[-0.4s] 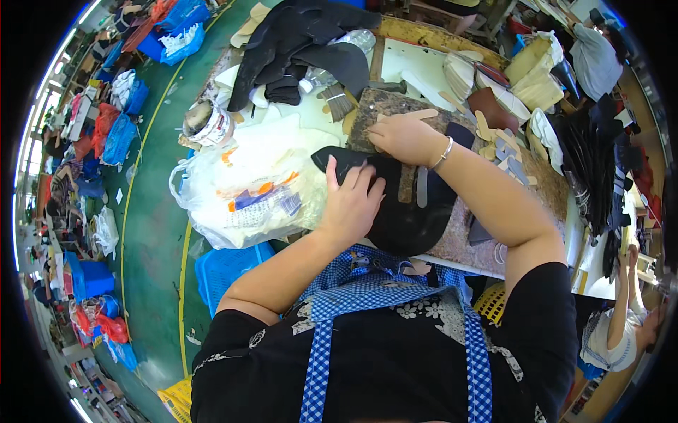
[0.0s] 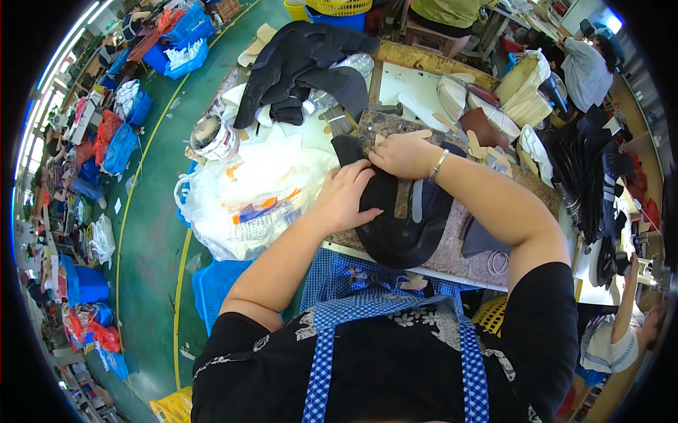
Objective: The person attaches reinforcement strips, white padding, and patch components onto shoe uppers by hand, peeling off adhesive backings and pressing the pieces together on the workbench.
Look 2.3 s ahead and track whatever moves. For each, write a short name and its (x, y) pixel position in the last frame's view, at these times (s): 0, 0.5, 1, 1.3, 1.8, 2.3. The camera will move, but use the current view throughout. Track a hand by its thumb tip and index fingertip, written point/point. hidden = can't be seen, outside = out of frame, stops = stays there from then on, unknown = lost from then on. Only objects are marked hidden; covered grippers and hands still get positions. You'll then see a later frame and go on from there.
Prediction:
black shoe upper: (396, 220) (400, 221) (401, 233) stops
small tan and grey adhesive strip: (379, 140) (385, 154) (392, 174) (401, 183) (423, 189) (415, 193)
left hand: (374, 210)/(372, 177) (376, 213)/(373, 171) (394, 179)/(398, 176) (398, 195)/(403, 190) (400, 201)/(405, 203) (389, 197)/(387, 189)
right hand: (385, 165)/(380, 157) (383, 160)/(379, 155) (407, 187)/(393, 163) (412, 191)/(410, 181) (445, 181)/(440, 181) (411, 190)/(416, 178)

